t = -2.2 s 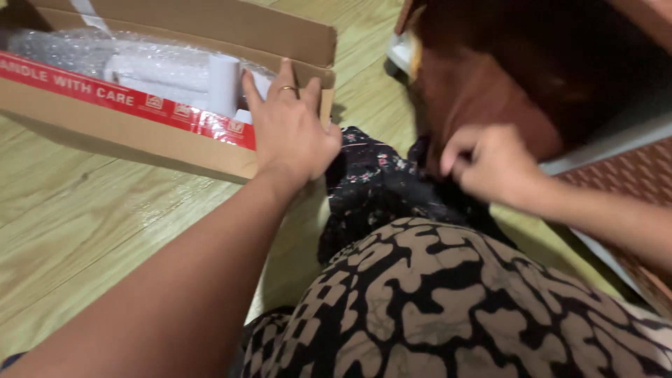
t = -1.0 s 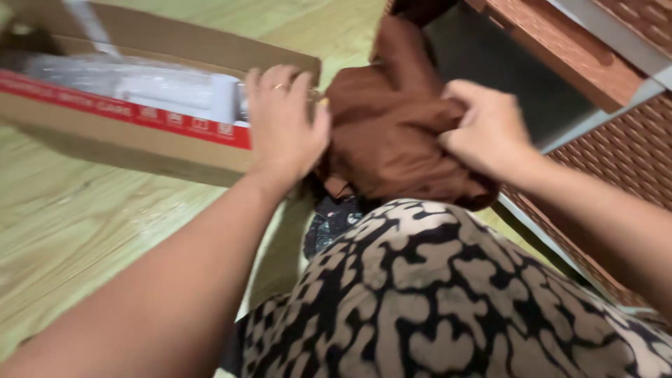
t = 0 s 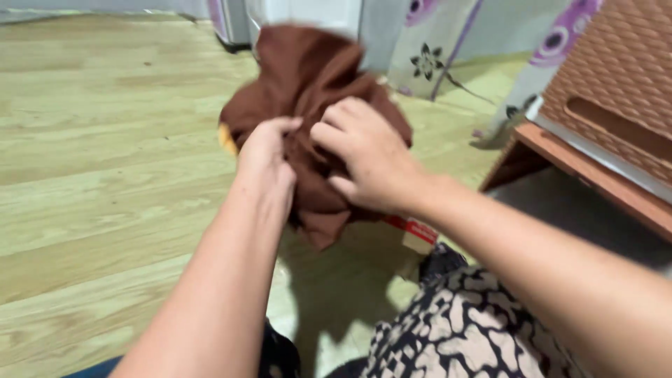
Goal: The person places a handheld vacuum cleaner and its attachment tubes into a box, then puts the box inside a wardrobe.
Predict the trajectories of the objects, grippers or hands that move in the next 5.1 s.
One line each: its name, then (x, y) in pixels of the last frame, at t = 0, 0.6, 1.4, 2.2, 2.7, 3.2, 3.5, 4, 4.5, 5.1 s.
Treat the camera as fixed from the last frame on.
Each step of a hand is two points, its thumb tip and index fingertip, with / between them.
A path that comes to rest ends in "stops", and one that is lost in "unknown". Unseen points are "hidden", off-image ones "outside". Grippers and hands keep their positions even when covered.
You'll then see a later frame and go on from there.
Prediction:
cardboard box with vacuum cleaner parts: (412, 236) (412, 236) (344, 166) (474, 215) (547, 230) (573, 212) (579, 207) (547, 197) (543, 192) (547, 190)
brown cloth with yellow print: (313, 126) (194, 248) (282, 204) stops
left hand: (298, 116)/(305, 113) (272, 221)/(263, 230) (340, 209)/(333, 210) (463, 248)/(460, 245) (507, 259)/(508, 260) (542, 201)/(522, 195) (552, 248)/(533, 182) (513, 201)/(531, 166) (529, 181)/(538, 166) (512, 208)/(498, 186)
right hand: (333, 172)/(322, 140) (416, 184)/(430, 158) (407, 190)/(416, 191) (580, 263)/(578, 255) (630, 303)/(635, 303) (600, 267)/(613, 274) (587, 231)/(603, 240) (546, 219)/(581, 187) (567, 203)/(575, 209) (536, 214)/(540, 223)

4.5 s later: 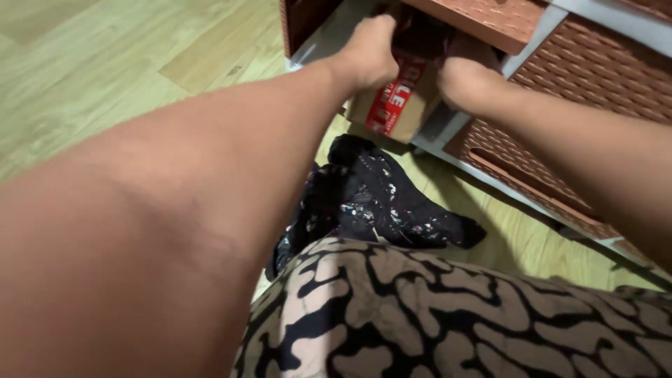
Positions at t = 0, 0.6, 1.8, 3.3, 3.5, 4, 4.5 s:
cardboard box with vacuum cleaner parts: (401, 84) (405, 86) (407, 82) (391, 78) (408, 78) (395, 71) (407, 59)
left hand: (387, 60)/(394, 31) (379, 105)/(356, 77) (372, 113)/(365, 89) (324, 137)/(306, 104) (319, 135)/(305, 105) (346, 132)/(326, 114) (341, 138)/(330, 129)
right hand: (440, 74)/(451, 78) (406, 108)/(414, 117) (419, 131)/(435, 140) (413, 115)/(414, 82) (415, 108)/(412, 80) (408, 113)/(396, 82) (433, 78)/(425, 38)

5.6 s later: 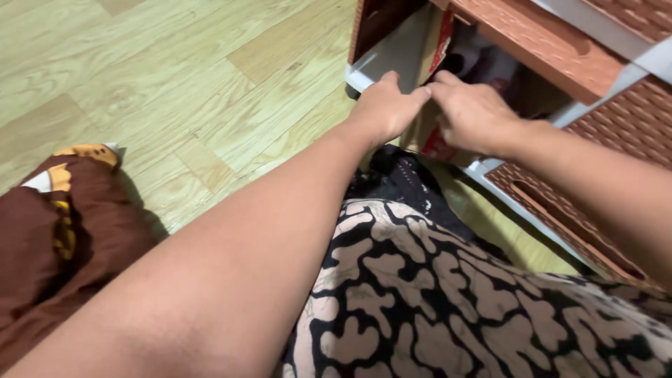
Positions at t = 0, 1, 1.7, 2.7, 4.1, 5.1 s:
cardboard box with vacuum cleaner parts: (452, 84) (392, 77) (402, 94) (218, 155) (243, 38) (243, 38)
brown cloth with yellow print: (65, 236) (65, 236) (65, 236) outside (13, 279) (327, 112)
left hand: (424, 88)/(390, 73) (334, 58)/(349, 34) (359, 74)/(367, 67) (84, 209)/(86, 191) (84, 251)/(91, 244) outside
right hand: (443, 125)/(428, 96) (425, 107)/(447, 71) (425, 157)/(422, 97) (334, 167)/(313, 117) (307, 151)/(291, 84) (432, 18)/outside

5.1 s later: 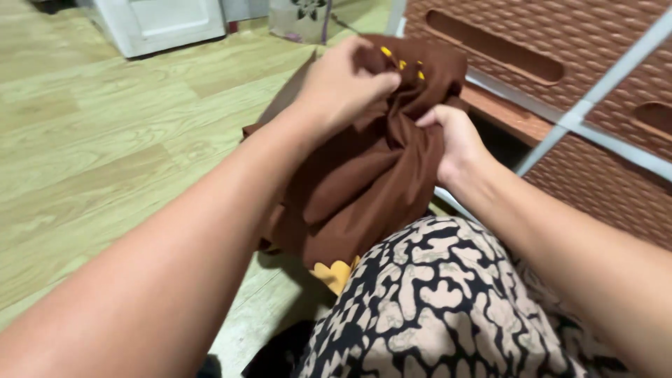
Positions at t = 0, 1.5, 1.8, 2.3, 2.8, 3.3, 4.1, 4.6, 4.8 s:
cardboard box with vacuum cleaner parts: (289, 97) (289, 97) (289, 97) (289, 97) (289, 97) (289, 97) (289, 97) (320, 124) (314, 124)
brown cloth with yellow print: (362, 163) (415, 180) (426, 169) (419, 174) (462, 137) (417, 125) (417, 125) hidden hidden
brown woven-pattern cabinet flap door: (504, 113) (504, 113) (504, 113) (504, 113) (504, 113) (481, 107) (468, 107) (455, 128) (449, 123)
left hand: (389, 87)/(361, 56) (386, 142)/(361, 162) (384, 121)/(409, 148) (387, 140)/(391, 159) (390, 187)/(370, 179) (395, 176)/(373, 158) (382, 150)/(355, 120) (353, 177)/(340, 160) (337, 195)/(337, 175)
right hand: (419, 118)/(399, 107) (461, 146)/(437, 149) (461, 148)/(429, 153) (446, 175)/(431, 157) (493, 130)/(482, 129) (436, 151)/(431, 143) (473, 156)/(458, 138) (440, 203)/(434, 179) (436, 199)/(431, 177)

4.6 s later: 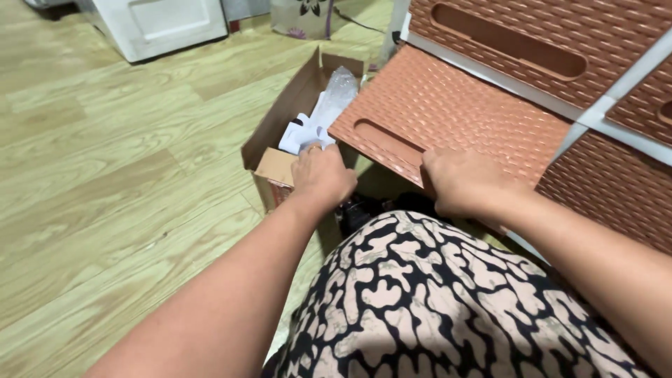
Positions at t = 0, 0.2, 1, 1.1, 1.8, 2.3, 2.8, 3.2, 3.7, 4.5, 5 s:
cardboard box with vacuum cleaner parts: (307, 126) (302, 127) (298, 117) (305, 119) (332, 150) (340, 155) (317, 71) outside outside hidden hidden
brown woven-pattern cabinet flap door: (452, 121) (444, 116) (470, 106) (470, 106) (470, 106) (470, 106) (470, 106) (470, 106) (470, 106) hidden hidden
left hand: (349, 177)/(335, 159) (334, 196)/(333, 174) (297, 182)/(296, 177) (315, 196)/(315, 187) (285, 170)/(283, 170) (302, 169)/(308, 180) (293, 112)/(302, 121) (225, 21)/(235, 29) outside unknown
right hand: (442, 199)/(434, 174) (437, 196)/(430, 172) (424, 206)/(418, 180) (405, 198)/(410, 180) (373, 165)/(370, 168) (384, 161)/(382, 153) (385, 68)/(380, 61) outside outside unknown

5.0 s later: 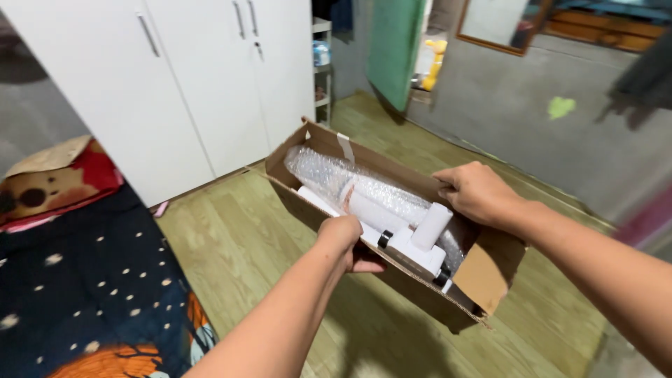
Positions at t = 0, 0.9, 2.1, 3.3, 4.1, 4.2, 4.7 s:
cardboard box with vacuum cleaner parts: (391, 220) (295, 152) (269, 101) (254, 92) (230, 101) (231, 103) (224, 105)
white wardrobe door: (281, 68) (281, 68) (281, 68) (281, 68) outside stops
left hand: (362, 230)/(373, 223) (277, 160)/(286, 157) (252, 108)/(255, 107) (245, 101)/(250, 99) (221, 110)/(221, 109) (220, 112)/(222, 111) (207, 112)/(202, 116)
right hand: (443, 193)/(435, 177) (325, 115)/(314, 109) (280, 70)/(273, 70) (258, 59)/(249, 59) (217, 65)/(209, 68) (217, 65)/(210, 69) (220, 66)/(215, 67)

